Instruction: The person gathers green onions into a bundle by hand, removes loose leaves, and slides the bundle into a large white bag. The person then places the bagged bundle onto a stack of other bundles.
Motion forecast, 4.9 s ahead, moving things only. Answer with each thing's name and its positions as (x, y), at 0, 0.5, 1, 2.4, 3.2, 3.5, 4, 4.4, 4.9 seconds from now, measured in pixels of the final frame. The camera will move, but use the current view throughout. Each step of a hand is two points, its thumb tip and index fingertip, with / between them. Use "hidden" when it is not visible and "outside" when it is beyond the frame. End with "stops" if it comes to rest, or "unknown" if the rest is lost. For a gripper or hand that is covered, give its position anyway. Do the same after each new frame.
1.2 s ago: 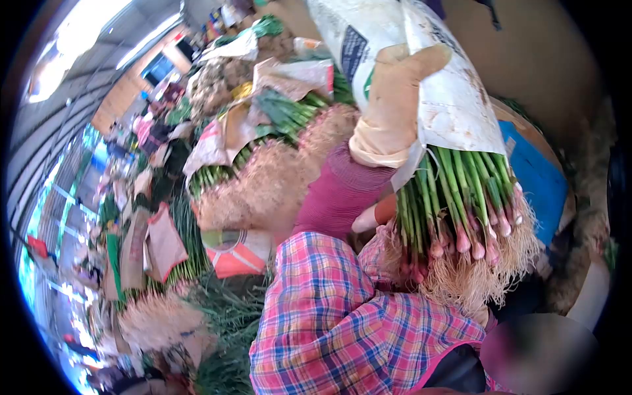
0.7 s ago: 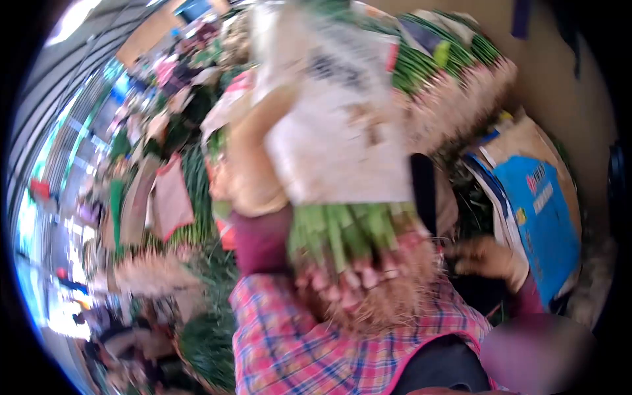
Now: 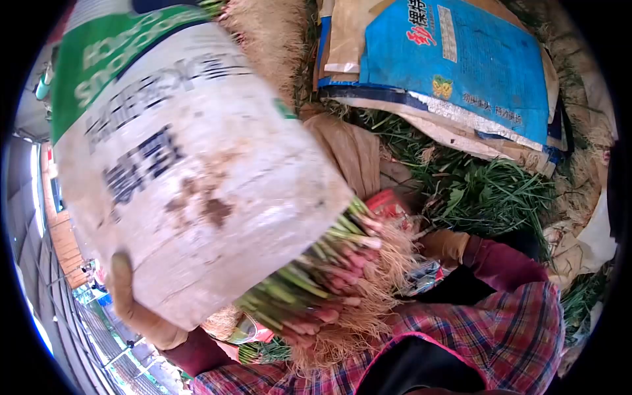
green onion bundle wrapped in a white printed bag: (217, 188) (126, 102) (36, 213) outside (148, 356) (157, 325) (167, 310) (174, 293) (173, 288)
left hand: (112, 255)/(121, 222) (93, 208)/(113, 192) (52, 302)/(55, 299) outside (155, 368)/(156, 367) (153, 316)/(157, 317) (151, 293)/(152, 292) (212, 362)/(210, 362) (222, 338)/(222, 333)
right hand: (424, 254)/(423, 248) (432, 256)/(432, 248) (384, 257)/(390, 250) (175, 315)/(174, 317) (171, 289)/(173, 295) (176, 295)/(177, 294) (146, 295)/(154, 296) (150, 284)/(153, 270) (149, 282)/(145, 268)

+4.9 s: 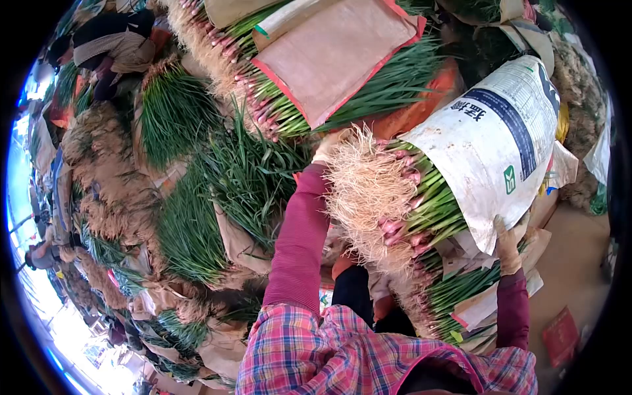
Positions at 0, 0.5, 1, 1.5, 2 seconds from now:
green onion bundle wrapped in a white printed bag: (469, 153) (468, 155) (433, 114) (414, 92) (433, 102)
orange wrapping sack: (415, 111) (418, 111) (369, 82) hidden hidden
left hand: (347, 123)/(354, 128) (399, 123)/(391, 123) (334, 81)/(332, 79) (422, 124)/(430, 97) (422, 108)/(424, 89)
right hand: (500, 215)/(510, 201) (500, 215)/(511, 199) (476, 146)/(471, 123) (453, 97)/(444, 94) (472, 203)/(485, 179)

